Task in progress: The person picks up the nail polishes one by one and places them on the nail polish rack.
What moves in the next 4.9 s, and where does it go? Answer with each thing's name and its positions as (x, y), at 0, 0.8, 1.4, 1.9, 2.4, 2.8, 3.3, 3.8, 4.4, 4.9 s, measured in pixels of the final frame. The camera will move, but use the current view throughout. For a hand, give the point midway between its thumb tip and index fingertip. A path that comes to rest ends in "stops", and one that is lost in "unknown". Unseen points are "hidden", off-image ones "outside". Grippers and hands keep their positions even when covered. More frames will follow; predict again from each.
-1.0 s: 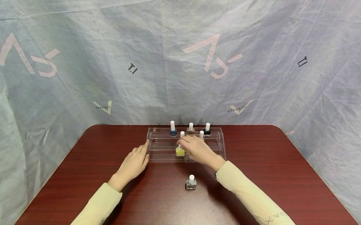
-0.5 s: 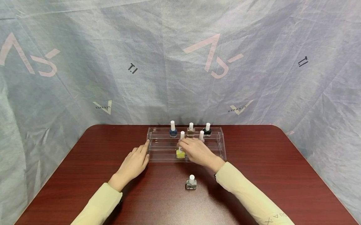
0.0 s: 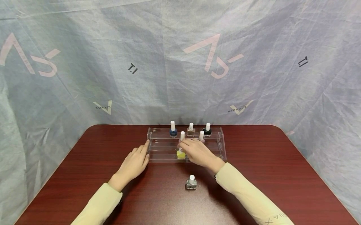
right hand: (180, 149) (180, 149) (183, 148) (186, 156) (188, 164) (190, 171) (190, 178) stops

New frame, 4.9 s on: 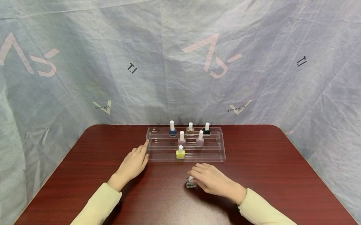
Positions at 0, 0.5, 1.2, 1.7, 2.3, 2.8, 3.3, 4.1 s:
dark gray glitter nail polish bottle: (191, 182) (192, 174) (197, 159) (200, 152) stops
right hand: (190, 179) (192, 171) (197, 155) (200, 148) stops

